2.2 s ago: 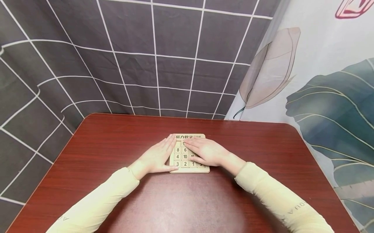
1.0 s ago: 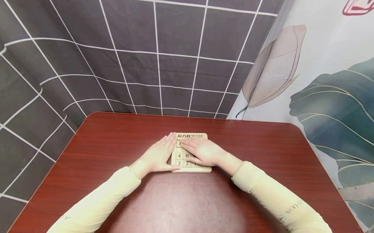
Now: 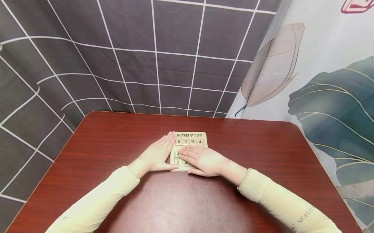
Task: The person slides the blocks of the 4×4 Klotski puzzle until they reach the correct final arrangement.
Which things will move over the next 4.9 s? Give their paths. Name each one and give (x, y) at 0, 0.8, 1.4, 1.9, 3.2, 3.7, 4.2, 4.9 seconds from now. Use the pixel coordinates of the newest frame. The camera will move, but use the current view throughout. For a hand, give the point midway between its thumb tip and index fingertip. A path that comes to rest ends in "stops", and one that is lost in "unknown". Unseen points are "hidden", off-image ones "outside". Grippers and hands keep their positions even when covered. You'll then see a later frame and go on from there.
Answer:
number 2 tile: (186, 162) hidden hidden (186, 162) (178, 162) stops
right hand: (185, 163) (184, 168) (184, 165) (191, 171) (197, 172) (199, 173) (194, 173) (209, 174)

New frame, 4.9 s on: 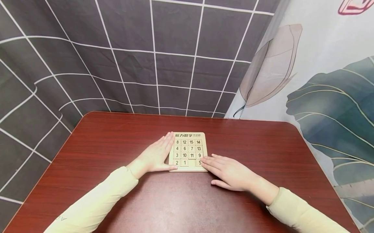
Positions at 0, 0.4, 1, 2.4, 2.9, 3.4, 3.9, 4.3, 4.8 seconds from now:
right hand: (208, 174) (202, 175) (207, 166) (205, 157) (206, 165) (203, 153) (202, 153) (202, 157) (196, 151)

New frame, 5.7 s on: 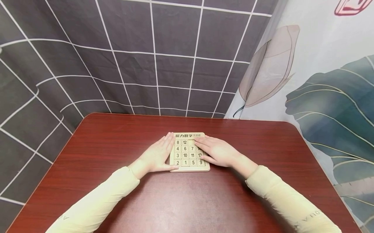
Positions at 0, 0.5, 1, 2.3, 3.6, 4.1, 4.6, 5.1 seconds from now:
right hand: (199, 150) (189, 150) (197, 150) (191, 150) (184, 153) (185, 166) (184, 159) (184, 169)

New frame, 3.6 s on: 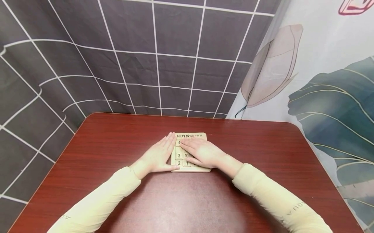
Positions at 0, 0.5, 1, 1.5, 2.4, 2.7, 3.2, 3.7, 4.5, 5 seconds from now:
number 1 tile: (187, 163) (187, 163) (187, 163) hidden hidden (187, 163) (182, 163) stops
right hand: (185, 153) (187, 166) (185, 159) (185, 170) (187, 165) (194, 170) (189, 173) (192, 173) (201, 174) (198, 174)

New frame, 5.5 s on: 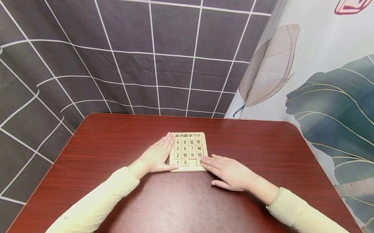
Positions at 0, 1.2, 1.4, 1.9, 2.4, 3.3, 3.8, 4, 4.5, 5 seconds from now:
number 9 tile: (200, 162) (193, 163) stops
number 13 tile: (200, 155) (200, 155) (200, 159) (201, 162) stops
right hand: (208, 174) (205, 166) (205, 170) (206, 172) (203, 159) (203, 156) (203, 151) (203, 155) (200, 154) (199, 151)

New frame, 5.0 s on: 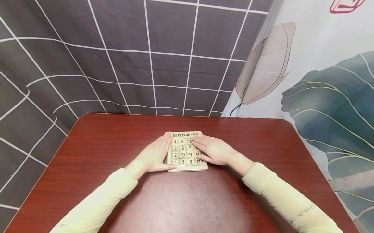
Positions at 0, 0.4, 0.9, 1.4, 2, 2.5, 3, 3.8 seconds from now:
right hand: (196, 150) (202, 149) (190, 150) (191, 150) (192, 150) (181, 151) (187, 150) (181, 157)

